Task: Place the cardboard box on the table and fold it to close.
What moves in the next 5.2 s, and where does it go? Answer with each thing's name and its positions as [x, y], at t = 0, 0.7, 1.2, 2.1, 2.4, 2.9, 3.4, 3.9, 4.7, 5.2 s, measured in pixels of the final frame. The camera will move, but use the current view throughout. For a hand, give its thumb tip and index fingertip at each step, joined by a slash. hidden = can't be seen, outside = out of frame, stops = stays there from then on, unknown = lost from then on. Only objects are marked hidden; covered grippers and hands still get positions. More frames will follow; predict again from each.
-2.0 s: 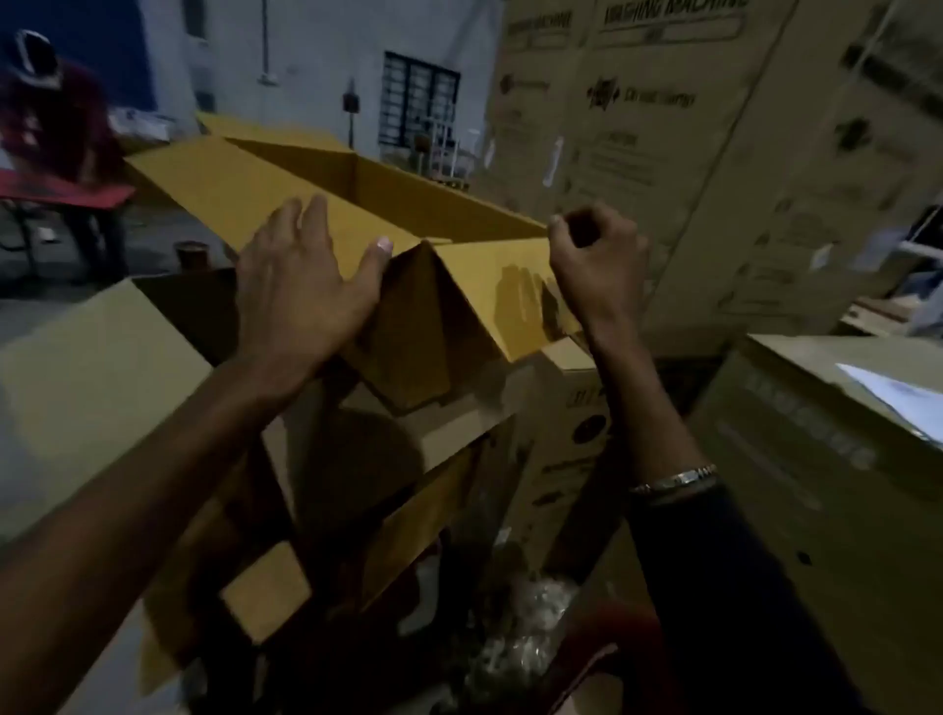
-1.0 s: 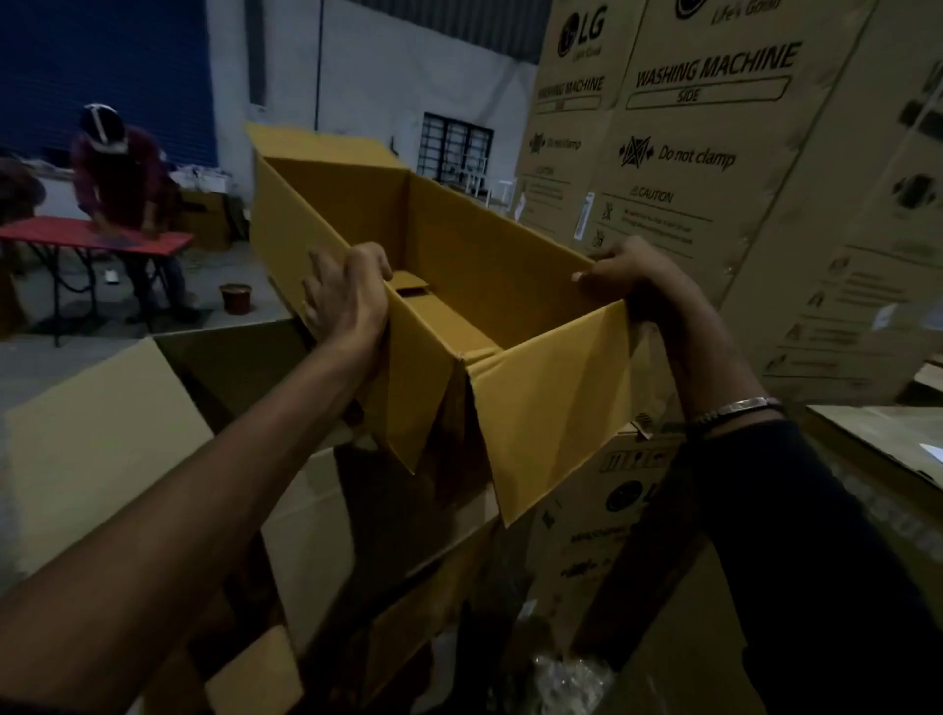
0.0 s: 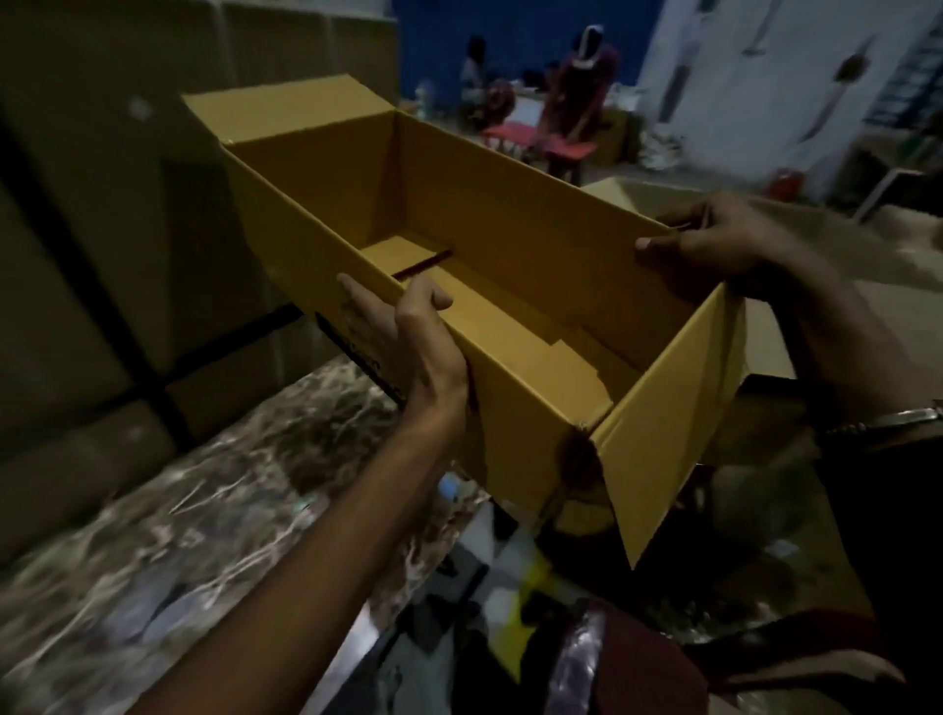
yellow-brown cardboard box: [479, 302] [283, 513] [276, 479] [276, 467] [280, 464] [263, 489] [270, 483] [279, 487] [310, 517] [297, 474]
left hand: [445, 281]/[345, 274] [289, 542]/[203, 589] [361, 492]/[308, 554] [317, 485]/[299, 509] [335, 483]/[320, 505] [36, 700]/outside [191, 566]/[159, 589] [200, 610]/[147, 642] outside [224, 514]/[113, 565]
right hand: [644, 241]/[637, 228] [374, 389]/[371, 384] [319, 369]/[307, 365] [397, 370]/[410, 372] [400, 342]/[392, 320] [349, 434]/[347, 416] [349, 432]/[346, 413] [320, 360]/[334, 354] [341, 396]/[325, 361] [371, 357]/[355, 383]

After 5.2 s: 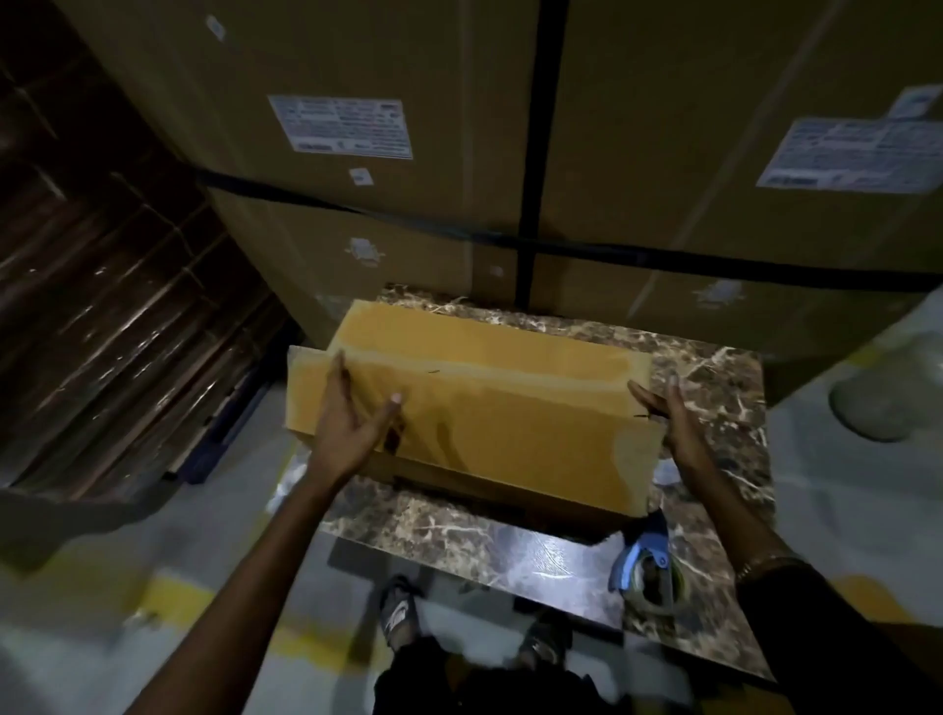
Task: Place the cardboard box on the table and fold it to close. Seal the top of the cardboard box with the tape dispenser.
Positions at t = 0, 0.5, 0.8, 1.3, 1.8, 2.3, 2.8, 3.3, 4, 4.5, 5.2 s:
yellow-brown cardboard box: [486, 410] [466, 398] [461, 398] [459, 394] [468, 395] stops
blue tape dispenser: [647, 569] [647, 569] [646, 544] [690, 455] [520, 400] [389, 358] [339, 338] [353, 342] [348, 348] [358, 344] [432, 365]
left hand: [398, 388]/[339, 351] [519, 422]/[500, 380] [517, 421]/[496, 382] [512, 415]/[494, 382] [471, 369]/[488, 381] [356, 352]/[368, 354] [310, 343]/[313, 347] [315, 353]/[319, 360] [313, 335]/[323, 345] [318, 335]/[321, 341] [357, 362]/[354, 338]
right hand: [665, 380]/[627, 386] [659, 514]/[657, 547] [609, 555]/[627, 578] [689, 463]/[694, 481] [534, 403]/[540, 416] [399, 353]/[415, 366] [352, 332]/[372, 344] [364, 331]/[388, 346] [355, 334]/[386, 351] [358, 334]/[393, 342] [431, 352]/[469, 356]

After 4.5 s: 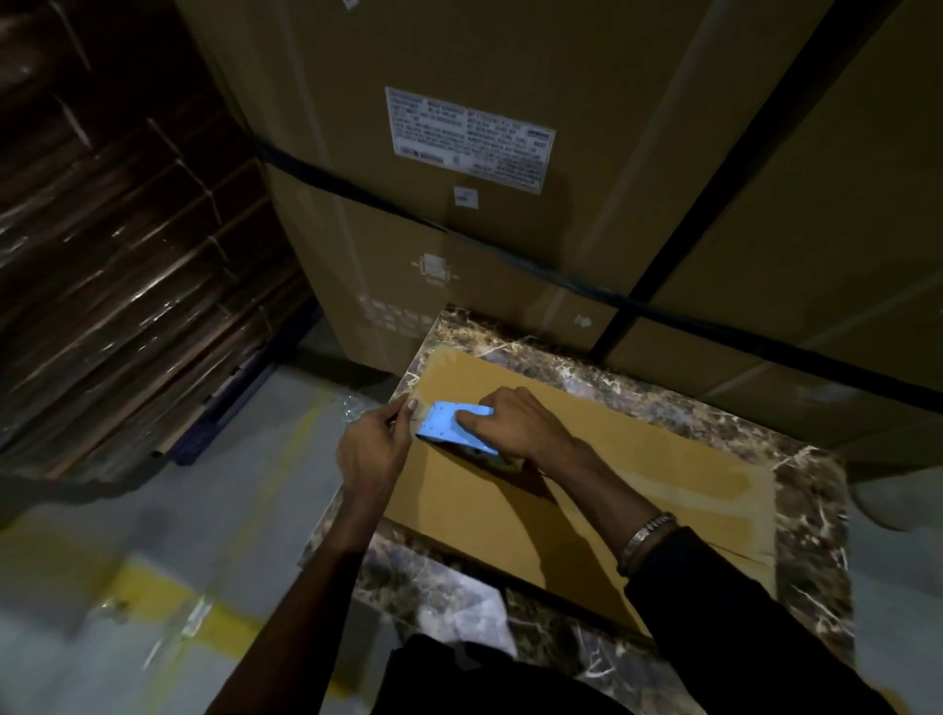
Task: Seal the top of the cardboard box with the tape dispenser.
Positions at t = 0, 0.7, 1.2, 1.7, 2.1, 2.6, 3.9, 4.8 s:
blue tape dispenser: [467, 431] [548, 471] [610, 495] [658, 520] [665, 522] [747, 555] [871, 605] [868, 616]
left hand: [407, 397]/[402, 395] [444, 432]/[441, 399] [476, 457]/[475, 422] [589, 489]/[577, 449] [594, 488]/[581, 445] [663, 511]/[646, 460] [732, 540]/[730, 489] [728, 536]/[725, 488]
right hand: [463, 412]/[503, 428] [546, 449]/[593, 464] [607, 474]/[652, 500] [656, 500]/[707, 525] [664, 503]/[722, 532] [740, 528]/[806, 556] [851, 596]/[924, 618] [849, 604]/[914, 629]

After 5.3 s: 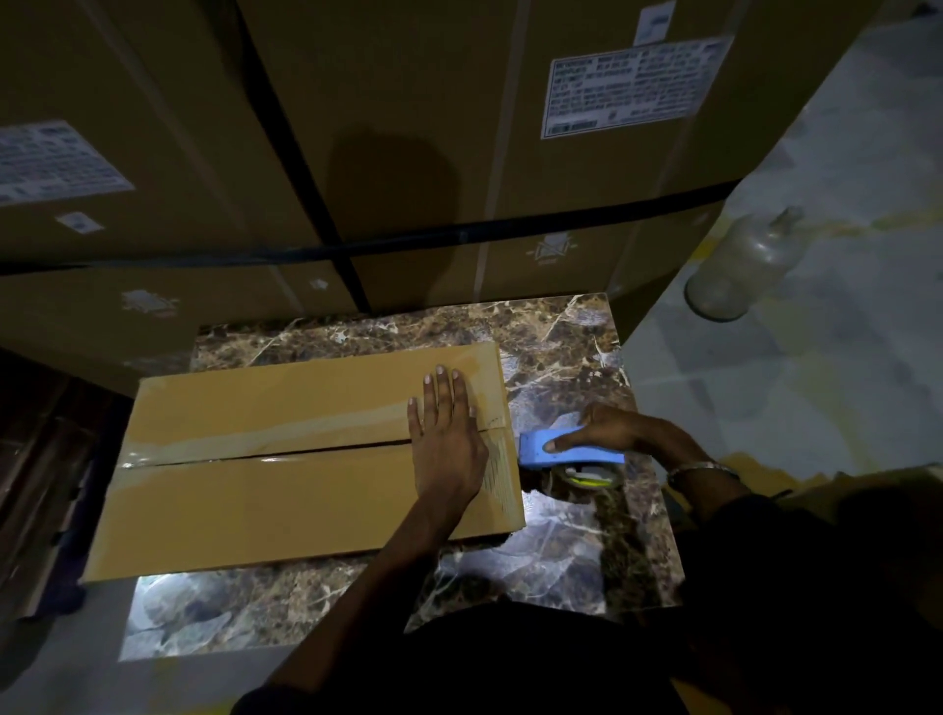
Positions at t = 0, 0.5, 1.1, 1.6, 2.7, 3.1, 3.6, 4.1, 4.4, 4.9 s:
blue tape dispenser: [572, 453] [589, 428] [585, 449] [585, 449] [585, 449] [585, 449] [585, 449] [585, 449] [586, 435] [588, 441]
left hand: [465, 414]/[450, 376] [465, 412]/[450, 378] [479, 476]/[458, 423] [508, 489]/[492, 429] [151, 483]/[115, 453] [96, 444]/[128, 486] [87, 444]/[130, 486] [304, 469]/[301, 430] [444, 486]/[442, 442] [487, 471]/[482, 434]
right hand: [547, 445]/[597, 436] [577, 440]/[594, 458] [469, 423]/[502, 387] [479, 418]/[505, 388] [328, 477]/[360, 427] [326, 476]/[355, 425] [353, 458]/[407, 419] [437, 416]/[495, 407] [540, 440]/[543, 471] [562, 465]/[580, 464]

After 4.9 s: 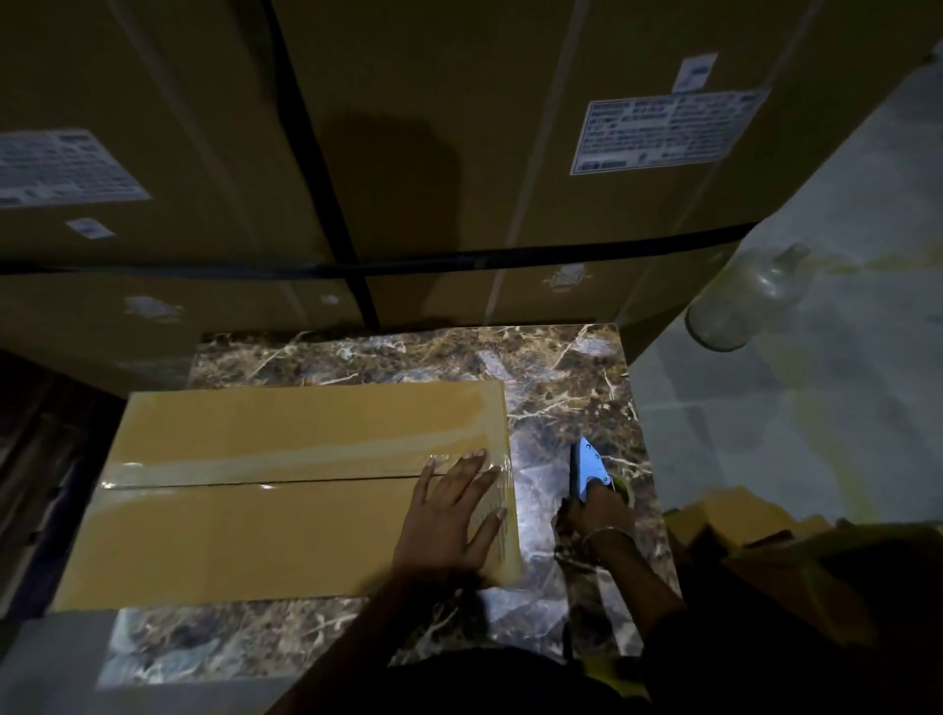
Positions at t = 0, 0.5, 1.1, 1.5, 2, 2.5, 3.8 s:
blue tape dispenser: [594, 475] [573, 511] [564, 590] [555, 601] [530, 538] [515, 467] [509, 443]
left hand: [499, 511]/[494, 471] [487, 437]/[514, 456] [496, 510]/[515, 520] [481, 531]/[509, 529] [475, 476]/[491, 474] [492, 371]/[502, 374] [502, 379]/[497, 388]
right hand: [569, 501]/[587, 500] [590, 530]/[565, 503] [575, 622]/[547, 579] [560, 627]/[538, 587] [519, 561]/[511, 533] [512, 481]/[506, 495] [514, 425]/[510, 448]

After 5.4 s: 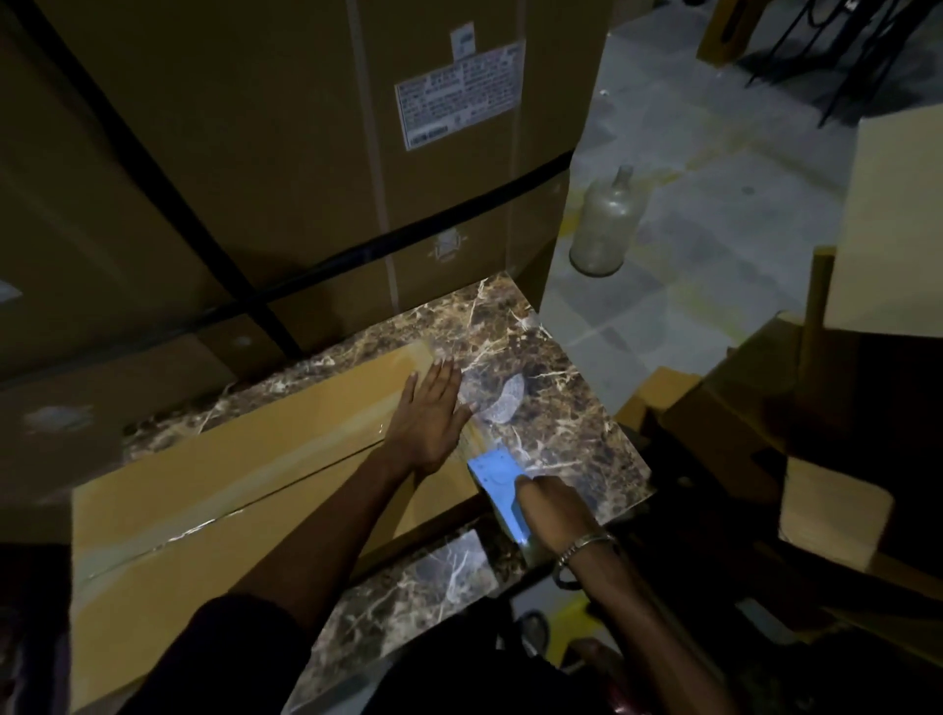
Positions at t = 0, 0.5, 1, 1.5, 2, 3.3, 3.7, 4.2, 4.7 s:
blue tape dispenser: [504, 495] [520, 522] [537, 548] [522, 536] [549, 520] [571, 471] [571, 471] hidden hidden
left hand: [470, 404]/[455, 365] [482, 436]/[478, 401] [482, 431]/[476, 399] [481, 432]/[475, 401] [479, 431]/[474, 399] [429, 463]/[408, 428] [401, 447]/[365, 422] stops
right hand: [528, 483]/[527, 506] [540, 508]/[542, 534] [554, 526]/[561, 566] [553, 538]/[549, 534] [561, 509]/[569, 521] [480, 434]/[483, 436] [448, 402]/[455, 403] [416, 364]/[431, 339] [407, 337]/[412, 352]

